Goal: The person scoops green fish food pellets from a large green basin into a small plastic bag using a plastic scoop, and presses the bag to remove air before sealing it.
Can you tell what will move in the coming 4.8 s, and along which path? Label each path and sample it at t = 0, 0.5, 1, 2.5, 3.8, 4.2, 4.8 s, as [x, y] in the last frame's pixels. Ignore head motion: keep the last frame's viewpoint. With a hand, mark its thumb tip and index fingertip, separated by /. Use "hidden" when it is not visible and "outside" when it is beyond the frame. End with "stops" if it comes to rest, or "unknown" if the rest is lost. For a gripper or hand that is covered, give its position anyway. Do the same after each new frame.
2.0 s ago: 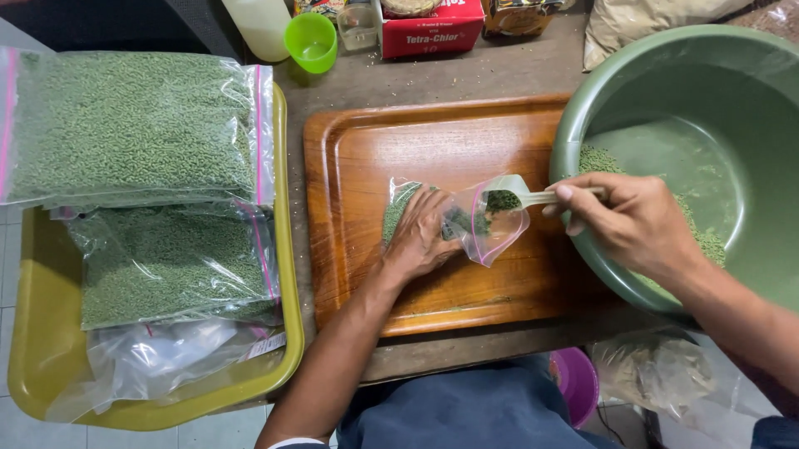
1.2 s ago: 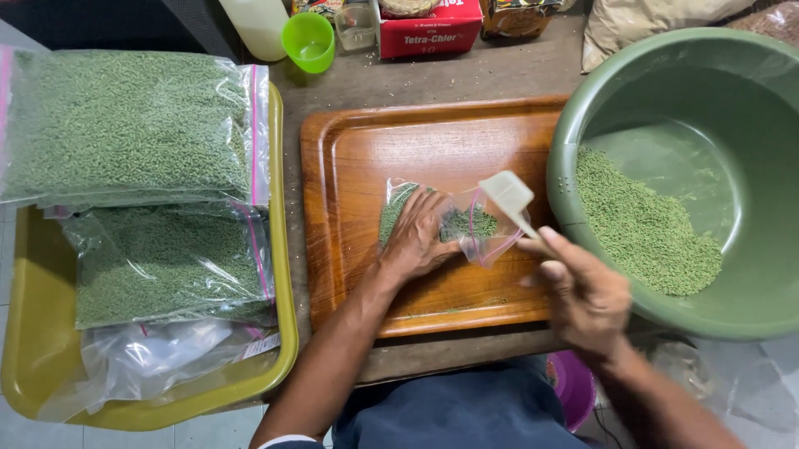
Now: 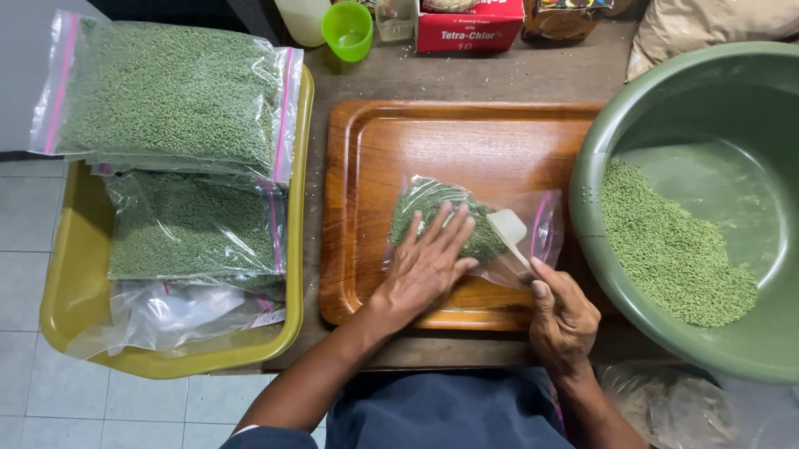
white plastic scoop: [512, 237] [492, 235] [485, 241] [490, 255] [493, 243] stops
small zip bag of green pellets: [469, 231] [460, 227] [450, 234] [455, 242] stops
left hand: [480, 262]/[473, 212] [457, 265]/[442, 219] [450, 301]/[441, 250] [496, 215]/[495, 217] [464, 245]/[454, 204] [441, 230]/[441, 179] [450, 293]/[460, 251]
right hand: [538, 284]/[533, 263] [520, 272]/[513, 252] [517, 276]/[507, 259] [522, 298]/[516, 279] [526, 283]/[520, 267] stops

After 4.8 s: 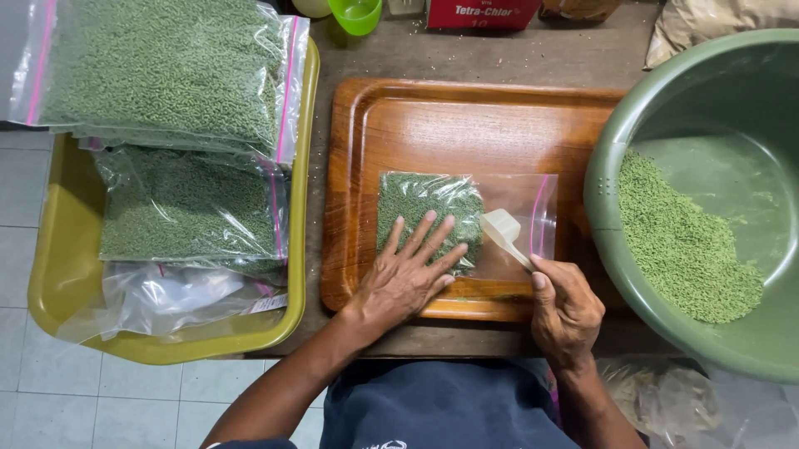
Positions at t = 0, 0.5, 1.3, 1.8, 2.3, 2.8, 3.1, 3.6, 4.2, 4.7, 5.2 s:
white plastic scoop: [504, 236] [505, 238] [489, 238] [478, 231] [492, 238] [499, 231] [496, 233] [497, 233] [491, 236] [497, 217] [498, 215]
left hand: [455, 283]/[465, 240] [457, 259]/[442, 204] [504, 192]/[512, 194] [488, 171]/[497, 175] [493, 171]/[501, 169] [456, 213]/[467, 193] [470, 256]/[460, 204] [475, 246]/[450, 190] [470, 261]/[449, 185] [466, 206]/[477, 179] [505, 239]/[496, 244]
right hand: [537, 271]/[531, 256] [537, 274]/[531, 258] [517, 276]/[513, 260] [510, 268]/[506, 253] [523, 270]/[518, 254] [531, 264]/[526, 248] [529, 266]/[524, 251] [529, 268]/[523, 254] [524, 271]/[518, 257] [522, 270]/[519, 246] [529, 272]/[531, 248]

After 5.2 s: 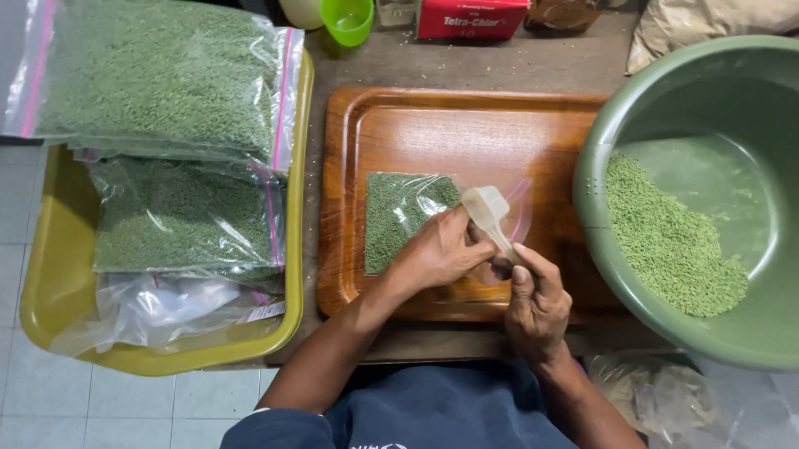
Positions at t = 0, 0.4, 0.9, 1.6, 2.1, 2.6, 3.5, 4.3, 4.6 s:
white plastic scoop: [489, 217] [683, 198] [647, 192] [663, 209] [587, 214] [528, 214] [655, 223] [660, 216] [612, 217]
small zip bag of green pellets: [442, 224] [427, 221] [425, 225] [429, 225] [429, 227] [429, 226] [434, 228] [444, 226] [443, 226]
left hand: [496, 240]/[488, 245] [460, 228]/[449, 238] [463, 234]/[460, 223] [461, 221]/[465, 200] [472, 217]/[471, 199] [473, 215]/[475, 200] [486, 233]/[484, 209] [484, 214]/[490, 217] [485, 214]/[486, 221]
right hand: [521, 272]/[522, 248] [735, 252]/[695, 243] [687, 204]/[680, 204] [737, 216]/[710, 219] [667, 221]/[638, 221] [563, 260]/[559, 239] [683, 237]/[678, 235] [734, 234]/[707, 232] [689, 236]/[663, 231]

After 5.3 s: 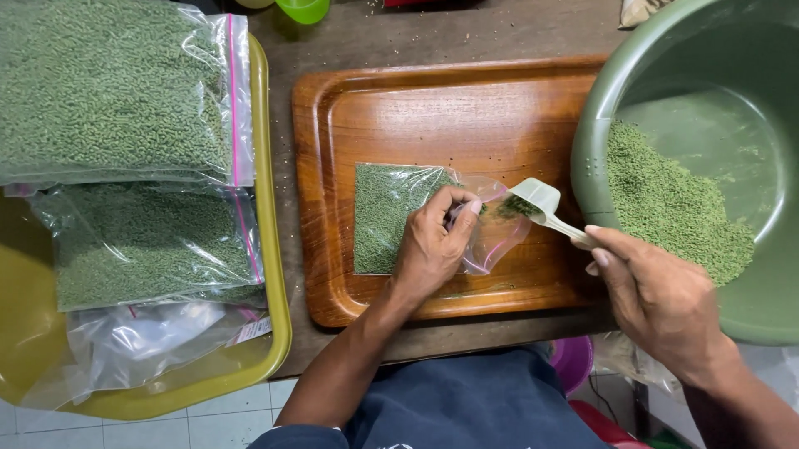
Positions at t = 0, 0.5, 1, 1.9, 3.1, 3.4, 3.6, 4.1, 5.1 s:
white plastic scoop: [542, 208] [537, 209] [514, 205] [508, 217] [528, 260] [617, 280] [741, 254] [696, 182] [679, 174]
small zip bag of green pellets: [432, 220] [432, 219] [432, 219] [432, 230] [430, 233] [436, 227] [438, 237] [430, 228] [426, 237]
left hand: [475, 207]/[476, 212] [472, 209]/[473, 212] [462, 222]/[463, 214] [465, 234]/[464, 214] [467, 258]/[453, 220] [486, 206]/[475, 174] [538, 216]/[503, 149] [504, 200]/[515, 162] [519, 213]/[497, 160]
right hand: [601, 257]/[591, 232] [586, 262]/[581, 240] [550, 261]/[530, 242] [511, 268]/[500, 259] [525, 308]/[520, 294] [601, 335]/[600, 317] [718, 313]/[712, 288] [733, 204]/[702, 175] [742, 189]/[714, 182]

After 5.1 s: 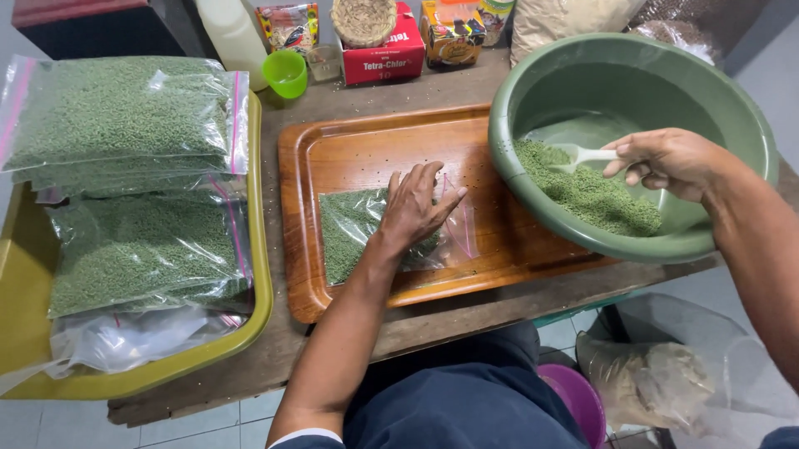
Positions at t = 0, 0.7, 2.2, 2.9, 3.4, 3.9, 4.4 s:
white plastic scoop: [576, 156] [552, 173] hidden hidden [553, 164] stops
left hand: [462, 192]/[441, 165] [451, 201]/[443, 180] stops
right hand: [618, 154]/[601, 156] [530, 160]/[523, 150] [535, 167]/[520, 167] [534, 167]/[525, 152] [547, 160]/[538, 157] [565, 141]/[569, 153] [547, 156]/[542, 142]

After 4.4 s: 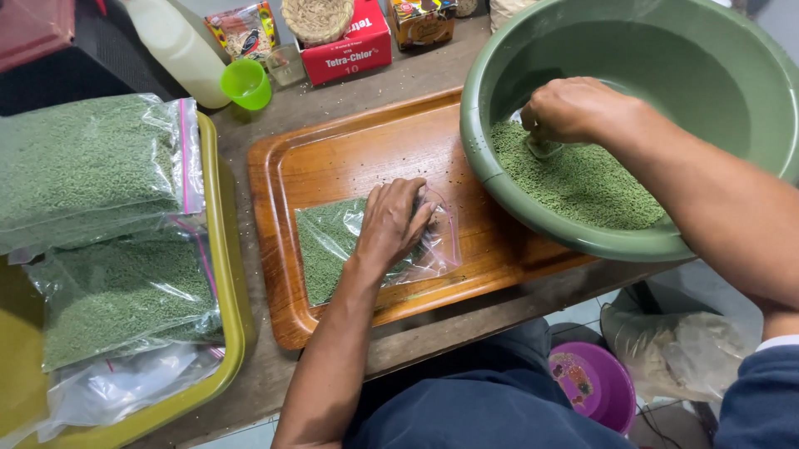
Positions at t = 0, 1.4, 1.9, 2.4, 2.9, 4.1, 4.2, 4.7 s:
white plastic scoop: [543, 146] [540, 140] [547, 134] [543, 161] [551, 159] [542, 157] [554, 149] [569, 141]
left hand: [435, 206]/[426, 187] [416, 197]/[416, 179] [408, 218]/[404, 201] [404, 221]/[411, 215] [406, 220]/[413, 217] [411, 217]/[412, 210] [409, 216]/[410, 208] [404, 211]/[407, 205]
right hand: [536, 142]/[531, 126] [572, 126]/[563, 133] [579, 140]/[565, 135] [564, 152]/[564, 167] [574, 144]/[582, 160] [548, 162]/[558, 159] [560, 160]/[566, 155] [591, 159]/[586, 157]

